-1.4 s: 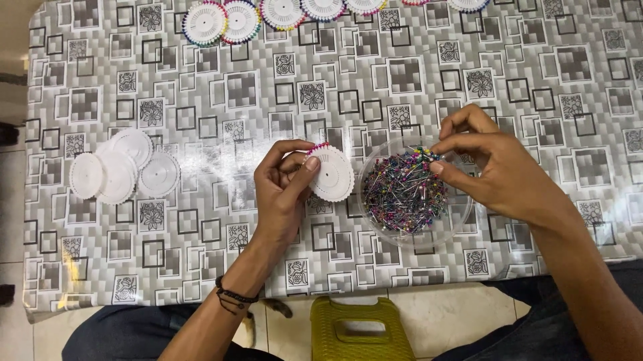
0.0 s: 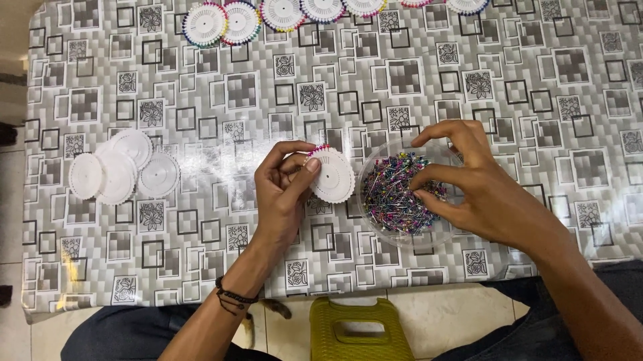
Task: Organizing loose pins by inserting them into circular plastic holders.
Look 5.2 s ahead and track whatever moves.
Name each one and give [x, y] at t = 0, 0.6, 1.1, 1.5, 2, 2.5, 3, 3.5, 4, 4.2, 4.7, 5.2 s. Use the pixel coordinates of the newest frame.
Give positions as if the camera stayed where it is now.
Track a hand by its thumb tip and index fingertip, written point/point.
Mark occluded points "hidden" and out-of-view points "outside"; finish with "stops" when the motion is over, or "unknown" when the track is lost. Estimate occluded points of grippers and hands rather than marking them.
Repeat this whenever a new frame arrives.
white round pin holder with pink pins: [330, 175] [330, 176] [329, 175] [331, 177] [330, 177] [331, 177] [332, 178] [359, 194] [372, 215] stops
ball-headed sewing pin: hidden hidden hidden hidden hidden hidden hidden [437, 190] [393, 187] [391, 191] [390, 192] [386, 195]
left hand: [317, 165]/[310, 150] [318, 165]/[311, 150] [318, 163]/[312, 150] [318, 166]/[311, 151] [318, 166]/[311, 151] [318, 166]/[313, 151] [320, 166]/[314, 152] [348, 186]/[346, 168] [369, 206]/[380, 186] stops
right hand: [418, 205]/[413, 193] [438, 199]/[432, 184] [438, 191]/[435, 176] [448, 204]/[429, 187] [441, 216]/[438, 195] [443, 218]/[432, 202] [439, 212]/[433, 200] [441, 197]/[437, 189] [404, 188]/[407, 174] [403, 192]/[402, 178] [401, 191]/[400, 177] [392, 200]/[391, 187]

